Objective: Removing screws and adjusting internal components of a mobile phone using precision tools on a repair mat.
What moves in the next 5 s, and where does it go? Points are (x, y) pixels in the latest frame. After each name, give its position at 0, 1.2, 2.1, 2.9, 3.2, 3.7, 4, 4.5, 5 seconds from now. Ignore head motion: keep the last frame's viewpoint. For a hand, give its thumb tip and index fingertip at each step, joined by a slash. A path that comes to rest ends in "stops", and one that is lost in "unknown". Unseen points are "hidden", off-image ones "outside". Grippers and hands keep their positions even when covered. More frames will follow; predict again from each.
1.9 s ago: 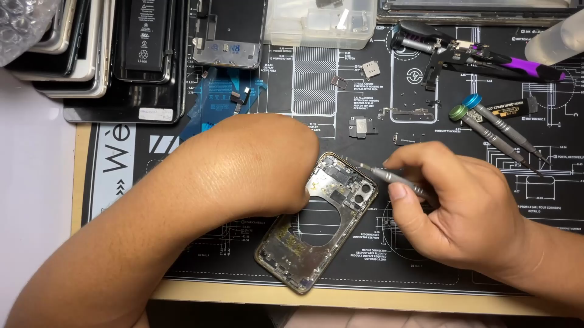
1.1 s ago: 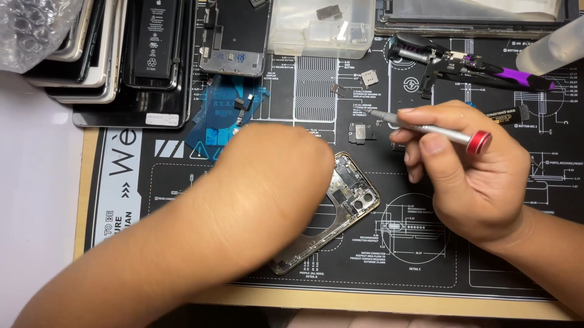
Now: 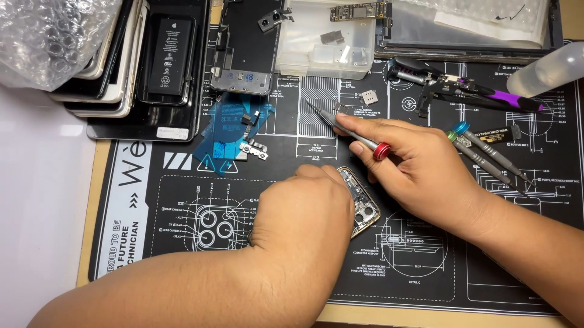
open gold phone housing: (360, 206) (359, 207) (359, 207) (358, 207) (358, 207) (358, 207) (357, 207) (314, 227) (307, 226)
silver screwdriver with red cap: (351, 133) (425, 142) (426, 132) (418, 128) (421, 125) (421, 124) (422, 125) (432, 171) (402, 176)
left hand: (310, 202)/(315, 198) (289, 219)/(310, 200) (289, 216)/(309, 200) (287, 218)/(309, 203) (283, 220)/(307, 204) (286, 214)/(308, 201) (283, 219)/(304, 201) (278, 194)/(283, 205) (275, 187)/(262, 207)
right hand: (357, 150)/(340, 118) (419, 134)/(413, 138) (416, 129)/(464, 80) (417, 126)/(449, 74) (423, 126)/(457, 75) (423, 125)/(456, 73) (423, 126)/(458, 75) (422, 176)/(441, 166) (410, 181)/(434, 178)

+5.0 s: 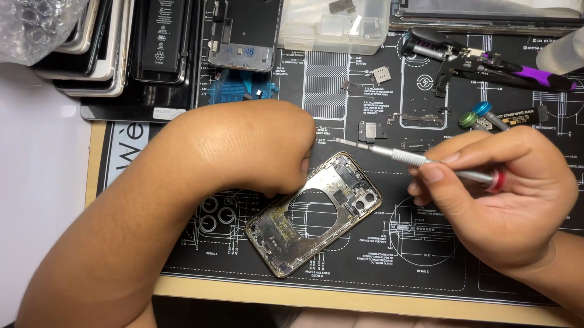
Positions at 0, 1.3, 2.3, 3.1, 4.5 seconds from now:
silver screwdriver with red cap: (420, 161) (337, 191) stops
left hand: (280, 172)/(267, 193) (270, 185)/(264, 202) (271, 187)/(267, 202) (274, 185)/(268, 205) (275, 183)/(268, 205)
right hand: (428, 167)/(457, 164) (368, 223)/(348, 188) (364, 220)/(346, 187) stops

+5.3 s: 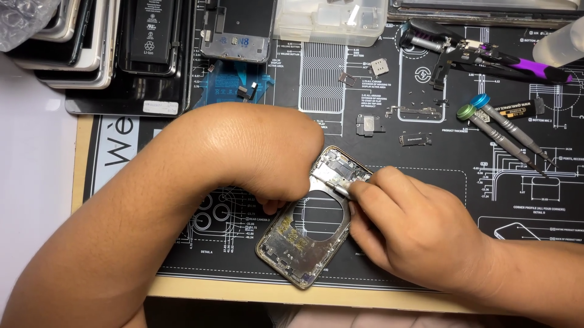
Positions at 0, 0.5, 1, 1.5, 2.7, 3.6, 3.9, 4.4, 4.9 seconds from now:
open gold phone housing: (314, 217) (314, 217) (314, 218) (314, 218) (314, 219) (321, 219) (310, 213) (296, 197) (295, 193)
silver screwdriver with red cap: (343, 190) (338, 191) (334, 187) (333, 186) (333, 186) (428, 136) (494, 136) (392, 67) (353, 79)
left hand: (264, 201)/(267, 202) (264, 200)/(269, 203) (266, 201)/(265, 207) (268, 198)/(263, 206) (274, 186)/(266, 215) (281, 185)/(265, 207) (277, 185)/(269, 189) (243, 188)/(258, 180) (254, 183)/(260, 178)
right hand: (353, 204)/(355, 188) (352, 208)/(349, 192) (350, 208)/(344, 185) (351, 209)/(343, 184) (347, 201)/(343, 184) (419, 144)/(417, 126) (481, 145)/(466, 126) (392, 75)/(377, 59) (353, 88)/(338, 72)

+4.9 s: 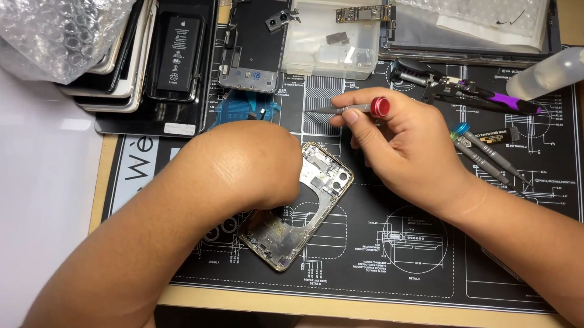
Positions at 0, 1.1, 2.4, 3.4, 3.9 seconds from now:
open gold phone housing: (297, 207) (305, 178) stops
silver screwdriver with red cap: (349, 109) (429, 130) (404, 153) (393, 160) (395, 158)
left hand: (262, 196)/(266, 193) (258, 192)/(265, 173) (259, 191)/(273, 155) stops
right hand: (348, 117)/(337, 103) (413, 140)/(431, 88) (395, 151)/(419, 88) (382, 159)/(404, 100) (386, 156)/(408, 99)

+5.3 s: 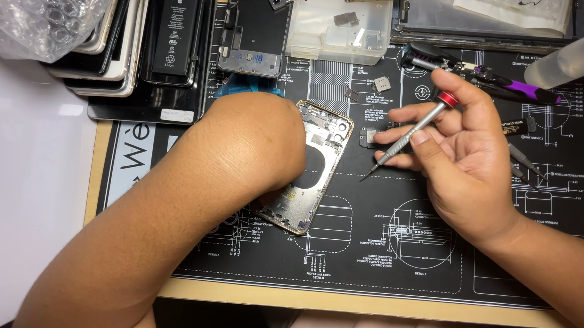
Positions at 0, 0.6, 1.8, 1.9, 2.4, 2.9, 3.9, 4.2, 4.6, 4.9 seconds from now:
open gold phone housing: (309, 169) (309, 170) (307, 169) (305, 170) (319, 186) (319, 186) (318, 189) (316, 198) stops
silver screwdriver with red cap: (409, 137) (411, 136) (413, 135) (422, 134) (411, 166) (388, 176) (361, 172) (355, 180) stops
left hand: (261, 172)/(271, 154) (257, 181)/(269, 158) (264, 153)/(270, 157) (265, 157)/(268, 161) (275, 178)/(253, 195) (270, 181)/(258, 191) (291, 153)/(262, 179) (290, 158)/(260, 187) stops
right hand: (418, 133)/(436, 78) (419, 132)/(438, 77) (422, 132)/(447, 77) (424, 135)/(461, 78) (411, 169)/(421, 151) (390, 177)/(407, 172) (366, 182)/(349, 171) (363, 188)/(346, 175) (361, 185)/(343, 175) (359, 185)/(343, 175)

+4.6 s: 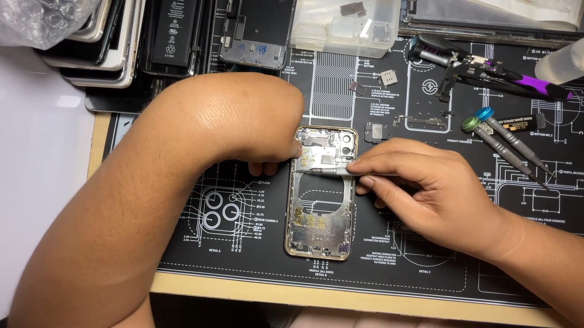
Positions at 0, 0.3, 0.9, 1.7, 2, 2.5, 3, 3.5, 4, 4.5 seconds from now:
left hand: (294, 153)/(264, 180) (294, 152)/(264, 181) (295, 152)/(263, 180) (291, 152)/(263, 181) (273, 153)/(260, 186) (274, 152)/(259, 187) (287, 152)/(259, 177) (292, 154)/(259, 177) (287, 153)/(261, 180) (286, 153)/(265, 178)

